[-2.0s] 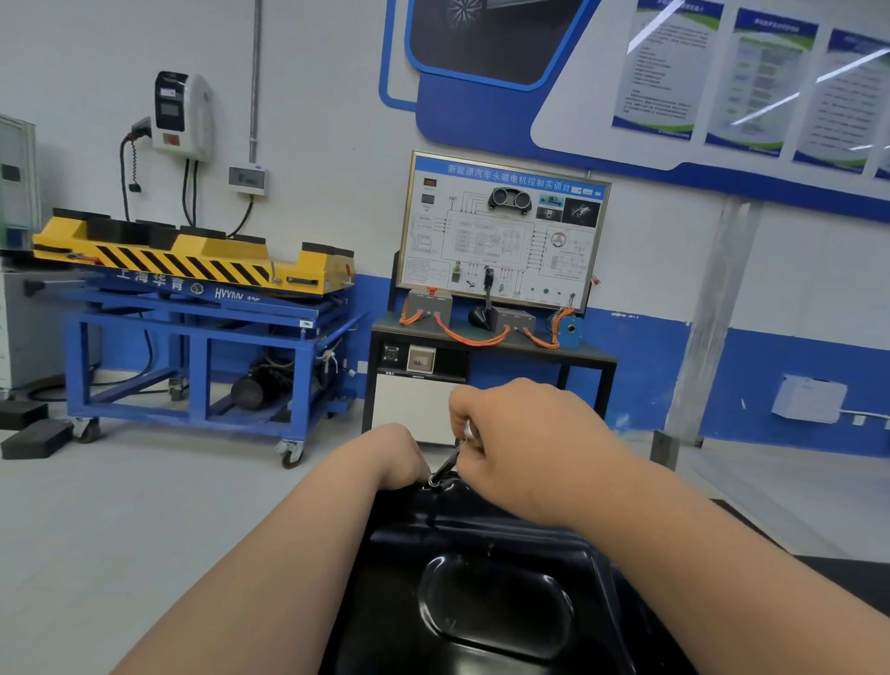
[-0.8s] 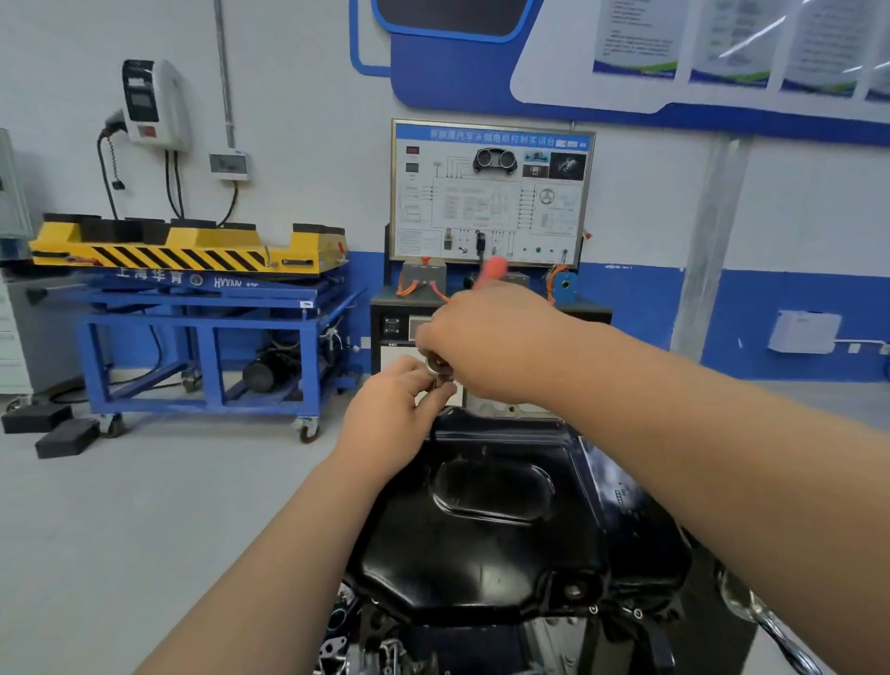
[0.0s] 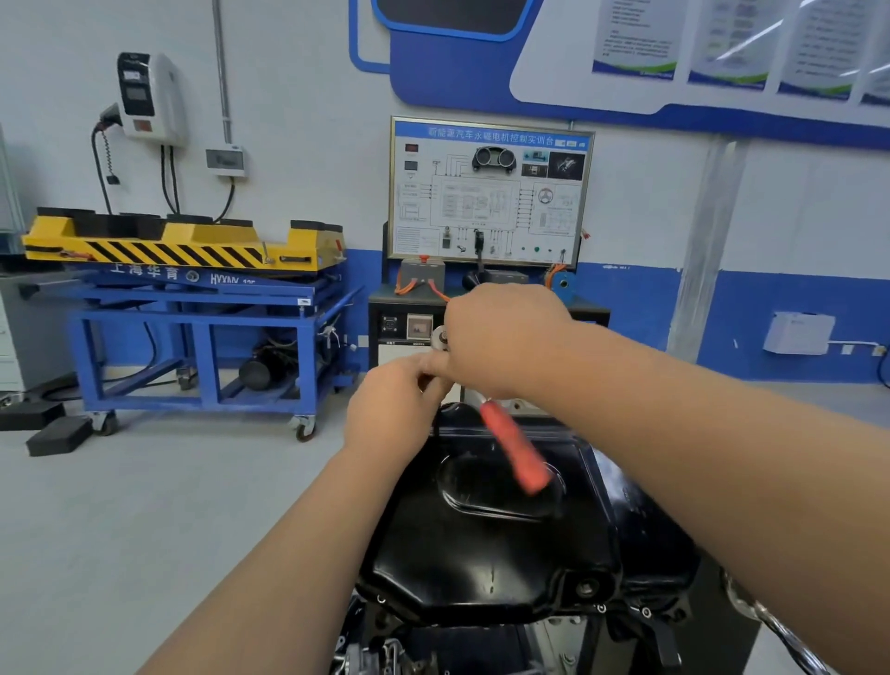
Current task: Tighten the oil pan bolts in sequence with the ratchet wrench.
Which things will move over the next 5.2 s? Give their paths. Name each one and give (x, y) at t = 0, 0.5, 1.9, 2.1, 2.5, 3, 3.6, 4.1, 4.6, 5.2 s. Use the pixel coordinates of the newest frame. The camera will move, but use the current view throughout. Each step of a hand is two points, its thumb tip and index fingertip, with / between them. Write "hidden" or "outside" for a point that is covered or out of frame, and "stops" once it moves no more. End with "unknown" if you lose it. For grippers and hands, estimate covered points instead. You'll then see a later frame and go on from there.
ratchet wrench with red handle: (491, 411) (515, 406) (469, 347) (536, 405) (454, 350) (539, 348) (507, 391) (511, 394) (512, 399) (445, 275)
small silver bolt: hidden hidden hidden hidden hidden hidden (391, 390) (393, 403) (396, 416) (394, 412)
left hand: (445, 372)/(440, 393) (460, 370)/(455, 381) (465, 374)/(462, 401) (456, 372)/(453, 386) (457, 373)/(450, 397) (365, 391)/(401, 357) (384, 363)/(392, 385) (389, 415)/(391, 415) (398, 396)/(399, 415) (386, 390)/(398, 414)
right hand: (429, 335)/(470, 343) (442, 334)/(489, 333) (453, 347)/(482, 333) (435, 335)/(488, 334) (444, 352)/(446, 331) (473, 269)/(471, 282) (495, 326)/(496, 331) (498, 326)/(499, 332) (496, 332)/(495, 337) (425, 285)/(429, 295)

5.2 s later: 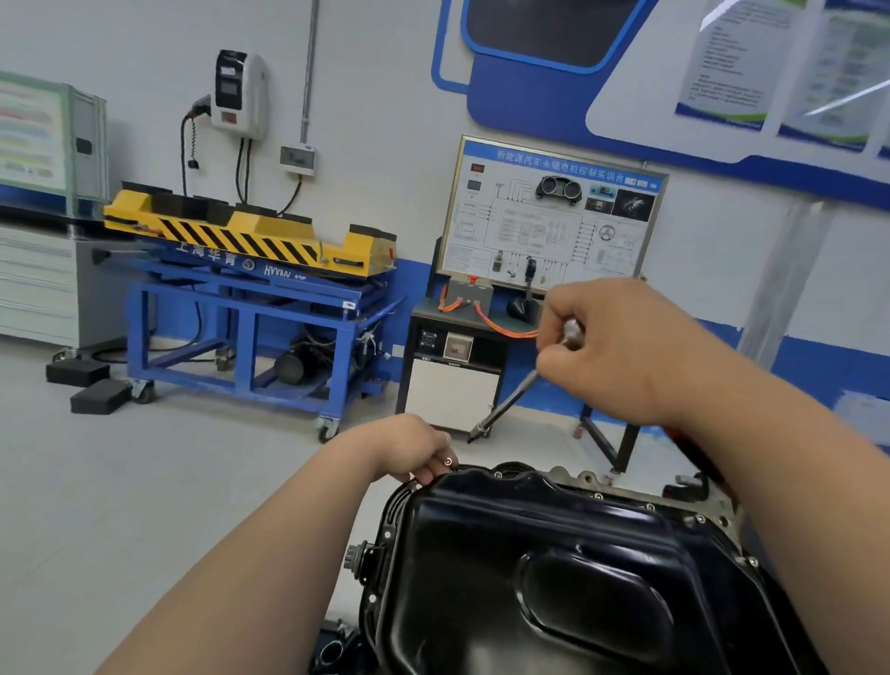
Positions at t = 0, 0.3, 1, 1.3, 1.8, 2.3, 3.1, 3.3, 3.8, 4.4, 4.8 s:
ratchet wrench with red handle: (570, 338) (536, 371) (580, 516) (603, 593) (448, 489) (447, 498) (507, 499) (482, 496) (475, 470) (462, 404) (465, 405)
left hand: (444, 434)/(453, 464) (446, 415)/(451, 462) (434, 457)/(432, 477) (442, 461)/(446, 471) (439, 452)/(444, 459) (431, 458)/(438, 460) (438, 463)/(452, 470) (434, 470)/(434, 479) (481, 462)/(437, 479) (463, 451)/(447, 448) (468, 451)/(452, 468)
right hand: (542, 346)/(545, 358) (507, 373)/(513, 383) (439, 423)/(437, 413) (468, 440)/(444, 411) (476, 418)/(453, 407) (470, 419)/(447, 409) (472, 402)/(484, 403) (446, 386)/(468, 417) (444, 394)/(472, 423) (501, 381)/(515, 399) (507, 390)/(511, 404)

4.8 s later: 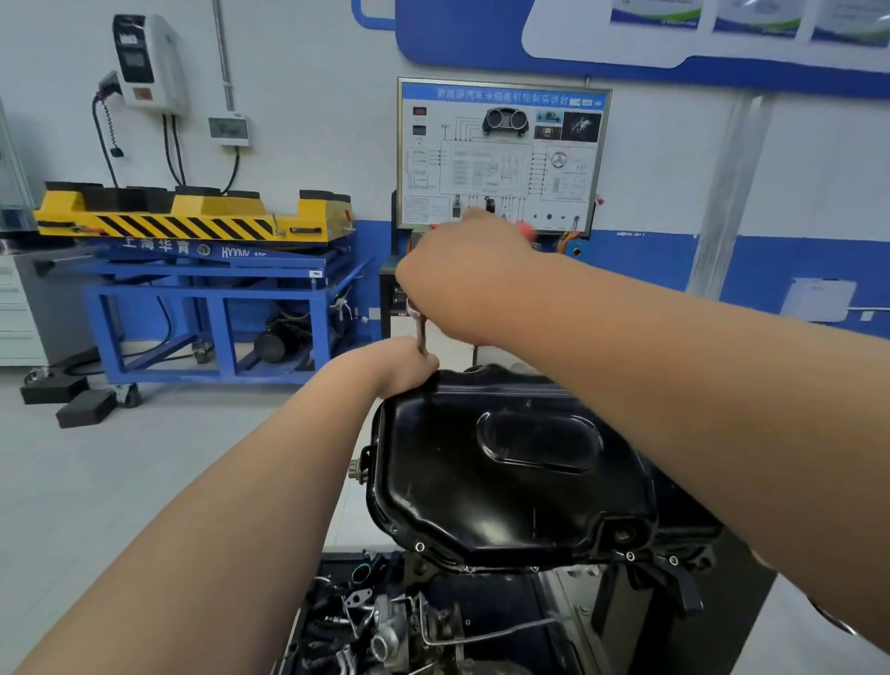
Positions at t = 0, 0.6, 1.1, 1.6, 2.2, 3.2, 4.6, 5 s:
ratchet wrench with red handle: (419, 312) (408, 307) (414, 299) (382, 402) (356, 415) (431, 316) (420, 408) (311, 276)
left hand: (433, 357)/(423, 376) (440, 359)/(425, 380) (441, 355)/(425, 369) (423, 360)/(426, 370) (453, 258)/(414, 301) (454, 309)/(446, 288) (470, 323)/(418, 324) (426, 330)/(450, 321)
right hand: (443, 283)/(444, 289) (423, 282)/(429, 292) (420, 289)/(438, 285) (423, 332)/(417, 318) (396, 333)/(415, 348) (406, 339)/(411, 361) (421, 351)/(425, 368) (400, 355)/(416, 373)

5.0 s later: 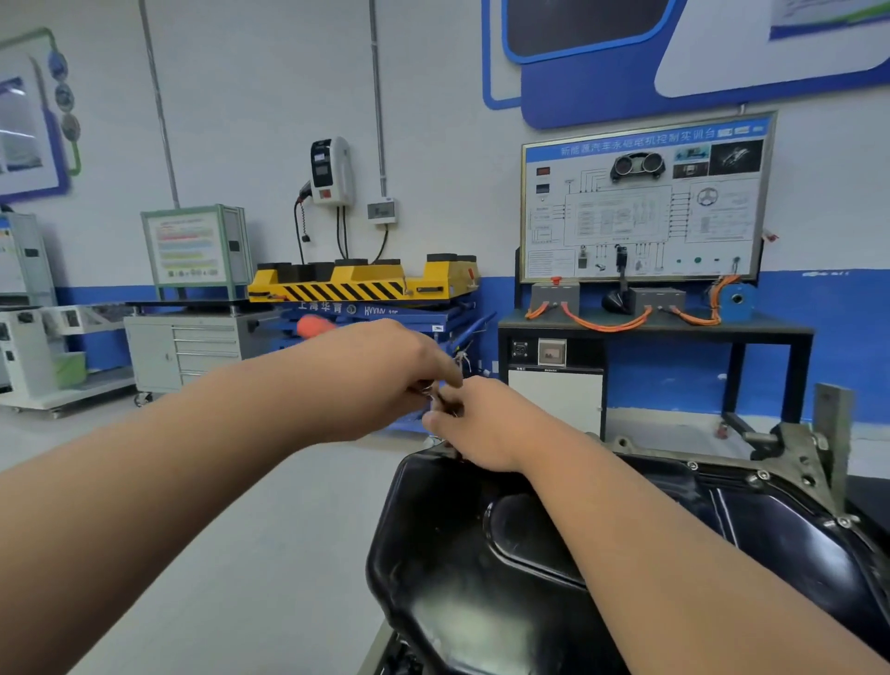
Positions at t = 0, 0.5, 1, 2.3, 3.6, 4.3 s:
ratchet wrench with red handle: (327, 331) (431, 390) (325, 470) (433, 472) (403, 381) (356, 474)
left hand: (432, 387)/(468, 379) (438, 386)/(444, 376) (448, 386)/(416, 384) (450, 366)/(419, 375) (408, 380)/(442, 347) (438, 391)/(396, 400)
right hand: (425, 413)/(437, 434) (430, 411)/(437, 421) (428, 411)/(433, 421) (421, 407)/(419, 412) (429, 413)/(433, 417) (433, 417)/(434, 430)

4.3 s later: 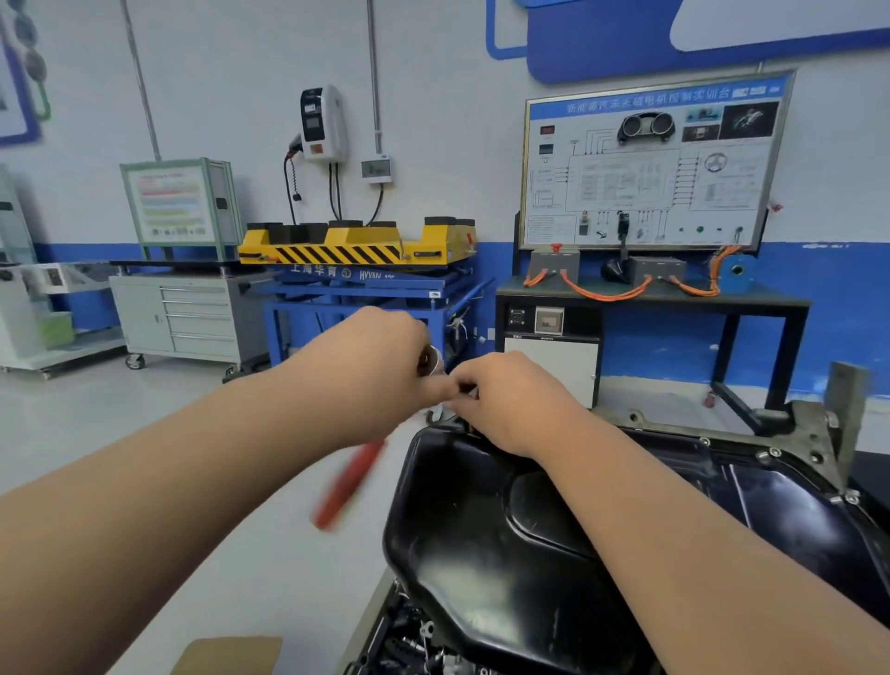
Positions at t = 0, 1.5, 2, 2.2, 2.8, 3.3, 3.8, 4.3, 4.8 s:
ratchet wrench with red handle: (370, 448) (472, 362) (362, 448) (446, 363) (435, 360) (393, 305) (459, 370) (362, 411) (394, 427)
left hand: (456, 367)/(411, 374) (517, 356)/(480, 351) (498, 323)/(470, 358) (492, 376)/(466, 343) (440, 353)/(445, 349) (442, 346)/(468, 336) (467, 352)/(479, 331) (476, 342)/(468, 310) (468, 347)/(445, 333)
right hand: (447, 391)/(447, 404) (473, 384)/(484, 401) (463, 379)/(477, 398) (460, 381)/(474, 402) (448, 382)/(459, 394) (448, 376)/(472, 393) (453, 379)/(460, 385) (462, 378)/(459, 385) (472, 384)/(450, 372)

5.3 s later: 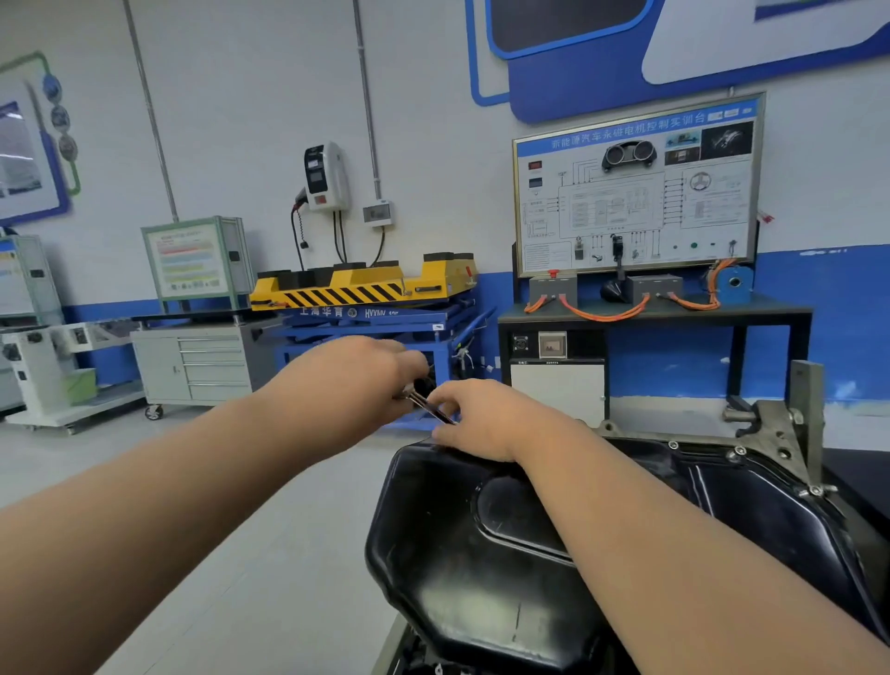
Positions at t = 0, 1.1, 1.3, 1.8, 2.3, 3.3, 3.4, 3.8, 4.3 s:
ratchet wrench with red handle: (417, 395) (364, 320) (404, 386) (357, 465) (403, 390) (394, 379) (374, 463) (414, 450) (433, 372)
left hand: (422, 385)/(434, 360) (391, 381)/(415, 374) (416, 392)/(398, 383) (423, 401)/(388, 410) (405, 390)/(388, 390) (412, 389)/(417, 372) (423, 383)/(410, 392) (434, 375)/(414, 372) (422, 382)/(398, 375)
right hand: (431, 430)/(424, 408) (413, 412)/(434, 431) (414, 410)/(432, 430) (414, 417)/(434, 435) (419, 416)/(437, 433) (417, 421)/(439, 431) (417, 423)/(438, 434) (418, 408)/(427, 427) (425, 412)/(441, 429)

